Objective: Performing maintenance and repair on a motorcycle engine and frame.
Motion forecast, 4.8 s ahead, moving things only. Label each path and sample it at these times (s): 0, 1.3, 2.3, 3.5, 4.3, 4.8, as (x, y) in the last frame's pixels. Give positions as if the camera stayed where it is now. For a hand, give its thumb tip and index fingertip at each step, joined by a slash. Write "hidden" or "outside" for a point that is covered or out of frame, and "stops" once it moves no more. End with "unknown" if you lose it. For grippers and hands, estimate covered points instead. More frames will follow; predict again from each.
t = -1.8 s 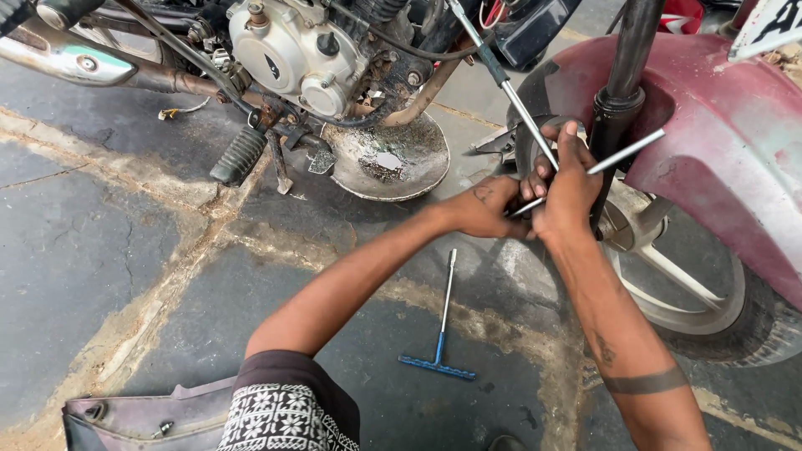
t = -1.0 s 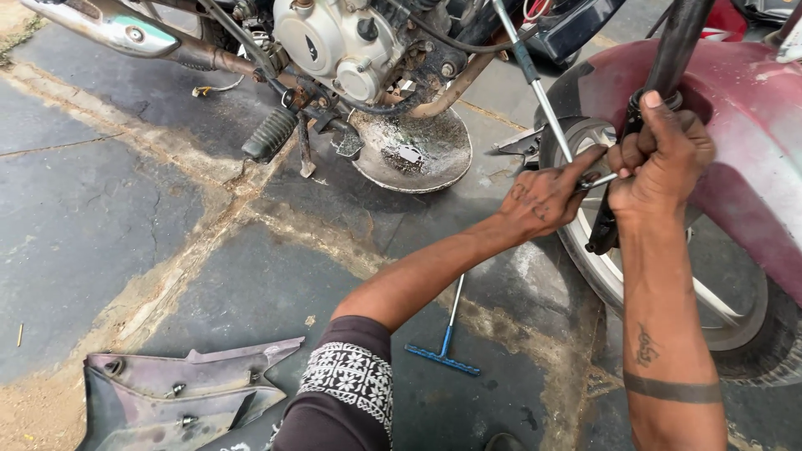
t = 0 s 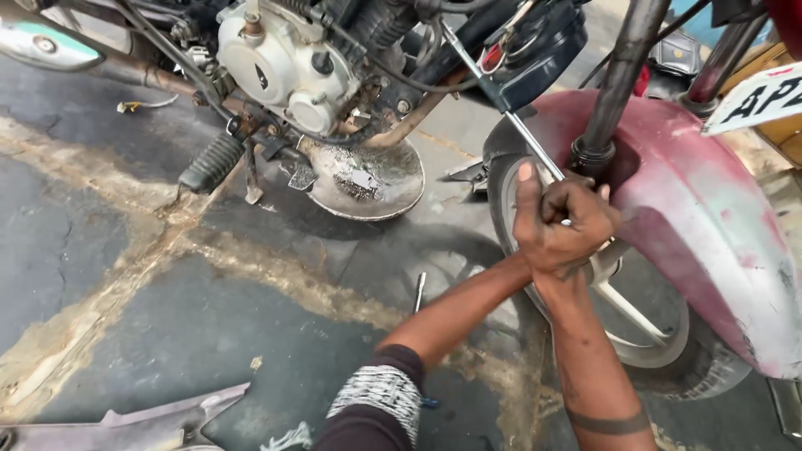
long silver T-handle socket wrench: (520, 128) (531, 139) (527, 135) (534, 148) (526, 150) (538, 150)
left hand: (575, 202)/(569, 193) (560, 165)/(557, 192) (552, 148)/(553, 182) (545, 128)/(549, 163) (530, 117)/(538, 150) (544, 122)/(549, 152)
right hand: (521, 167)/(548, 215) (556, 214)/(567, 211) (561, 222)/(589, 218) (567, 238)/(564, 242) (579, 237)/(564, 243) (560, 243)/(565, 241)

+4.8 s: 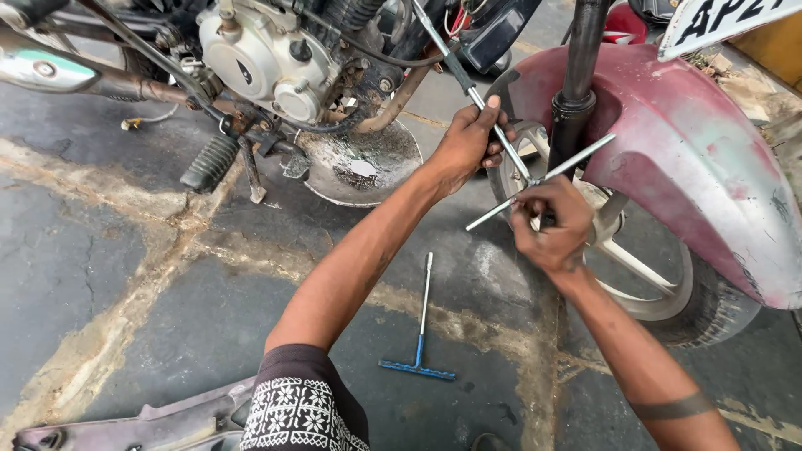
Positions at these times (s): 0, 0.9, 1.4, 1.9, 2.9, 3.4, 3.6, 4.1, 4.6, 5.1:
long silver T-handle socket wrench: (491, 123) (490, 125) (478, 130) (491, 131) (485, 132) (479, 137) (478, 136) (478, 136) (474, 139) (466, 149)
left hand: (495, 97)/(504, 125) (488, 97)/(498, 125) (478, 98)/(490, 126) (482, 87)/(496, 116) (469, 75)/(486, 104) (456, 68)/(474, 92) (452, 67)/(473, 87) (434, 59)/(456, 70) (437, 57)/(454, 71) (425, 51)/(427, 51)
right hand: (521, 208)/(525, 205) (524, 191)/(538, 202) (513, 206)/(526, 206) (534, 203)/(543, 194) (542, 205)/(503, 209) (542, 217)/(543, 219) (524, 209)/(507, 220) (519, 218)/(529, 220) (523, 226)/(537, 212) (507, 240)/(484, 221)

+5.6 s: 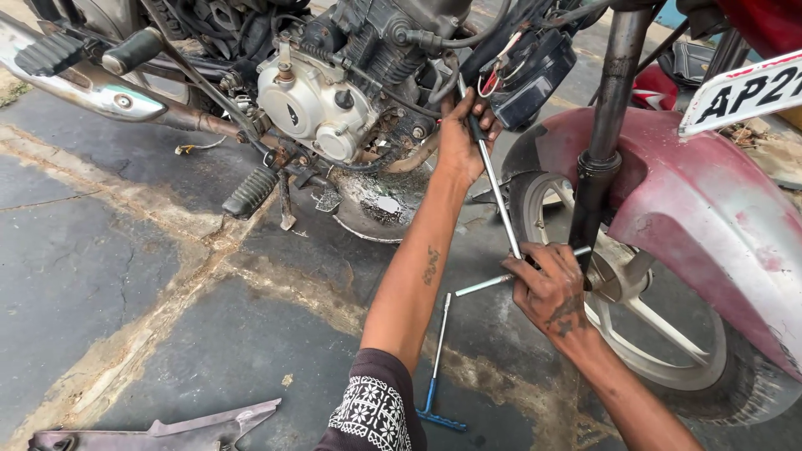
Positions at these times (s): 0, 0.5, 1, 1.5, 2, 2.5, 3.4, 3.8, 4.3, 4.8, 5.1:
long silver T-handle socket wrench: (491, 175) (468, 239) (465, 344) (472, 339) (464, 337) (471, 338) stops
bent metal engine pipe: (442, 83) (442, 83) (442, 83) (444, 80) (432, 87) (419, 99) (420, 141) (423, 150) (430, 147) (448, 238) (503, 255)
left hand: (468, 91)/(462, 86) (467, 126)/(474, 137) (405, 86)/(395, 87) (432, 90)/(422, 89) (406, 78)/(417, 98) (385, 95)/(388, 110) (405, 171)/(414, 182) (432, 187)/(436, 200) (433, 241)/(425, 242) (385, 260)/(368, 253) (381, 263)/(363, 256)
right hand: (523, 272)/(508, 261) (475, 335)/(471, 327) (508, 383)/(504, 377) (481, 385)/(482, 371) (476, 373)/(476, 360) (470, 367)/(468, 353) (457, 347)/(456, 332) (432, 185)/(443, 153) (423, 180)/(428, 177) (453, 307)/(457, 288) (492, 258)/(492, 275)

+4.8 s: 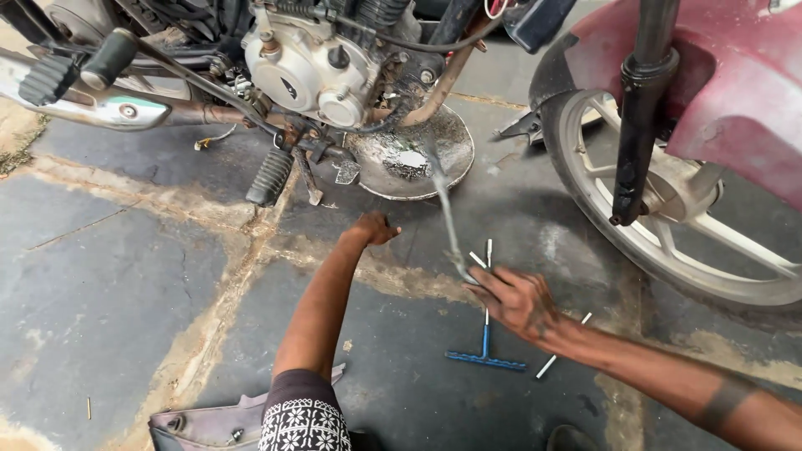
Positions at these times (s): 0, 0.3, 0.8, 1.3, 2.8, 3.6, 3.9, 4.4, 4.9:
bent metal engine pipe: (446, 215) (522, 216) (483, 117) stops
small metal bolts: hidden hidden (378, 237) (378, 237) (470, 192) (462, 206) (459, 212) (481, 206) (481, 148)
left hand: (400, 232)/(382, 226) (396, 236)/(377, 231) (380, 290)/(379, 279) (380, 258)/(380, 243) (388, 257)/(379, 241) (463, 246)/(450, 226) (467, 237)/(455, 215) (455, 242)/(452, 216) (430, 290)/(436, 249)
right hand: (468, 286)/(469, 265) (511, 217)/(515, 235) (485, 254)/(483, 229) (483, 282)/(478, 266) (463, 203)/(477, 194) (460, 199)/(462, 194) (464, 216)/(456, 227) (491, 205)/(481, 211) (522, 194)/(512, 205)

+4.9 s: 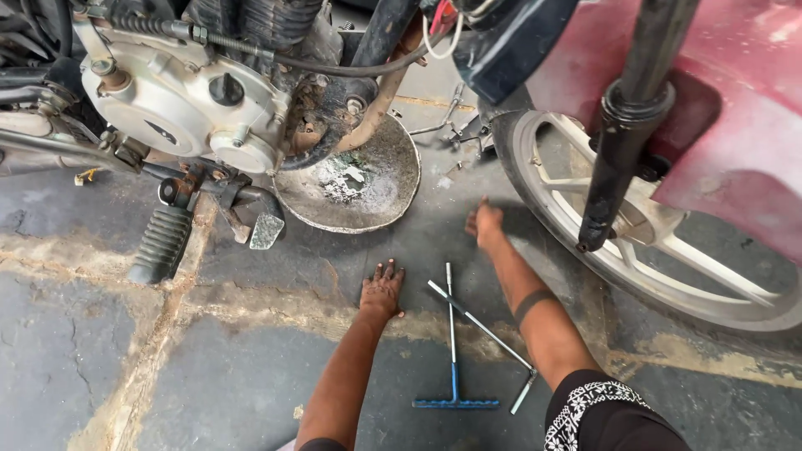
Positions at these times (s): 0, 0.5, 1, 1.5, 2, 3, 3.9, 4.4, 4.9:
black clutch cable: (351, 70) (351, 70) (351, 70) (351, 70) (383, 101) (360, 99) (377, 100) (380, 109) (376, 102)
left hand: (401, 314)/(402, 265) (364, 231)/(362, 218) outside outside outside (317, 112)/(322, 109) (333, 112)/(324, 92) (331, 114)/(304, 84) (317, 112)/(316, 99)
right hand: (487, 192)/(477, 203) (434, 280)/(439, 267) (383, 276)/(384, 263) (176, 18)/outside (189, 28)/(208, 36) (190, 39)/(193, 17) (180, 29)/(197, 1) (198, 36)/outside (217, 35)/outside

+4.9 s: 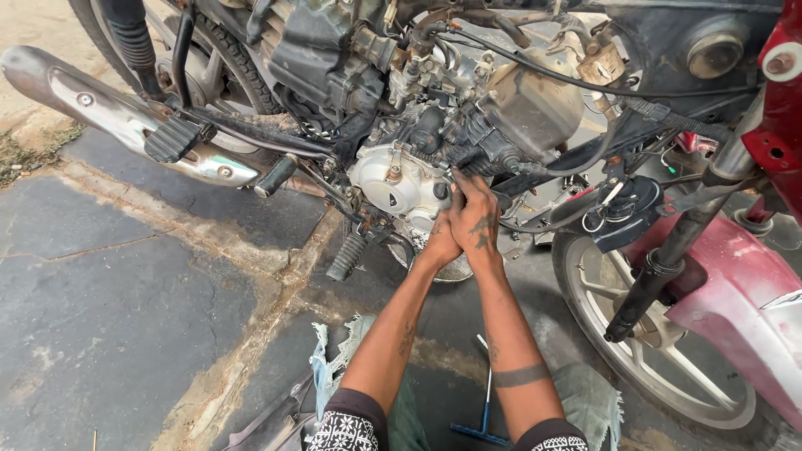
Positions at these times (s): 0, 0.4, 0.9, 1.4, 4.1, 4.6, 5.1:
black clutch cable: (508, 225) (508, 225) (509, 235) (521, 238) (514, 222) (507, 232) (492, 229)
motorcycle front steering assembly with wheel and red fender: (721, 288) (721, 288) (721, 288) (721, 288) hidden (746, 248) (715, 227)
left hand: (475, 226)/(472, 214) (469, 224)/(464, 211) (439, 182)/(449, 165) (438, 184)/(447, 166) unknown
right hand: (459, 188)/(457, 166) (457, 187)/(460, 168) (446, 191)/(445, 193) (449, 197)/(450, 204) (439, 179)/(445, 168) (434, 177)/(438, 171) (433, 176)/(432, 165)

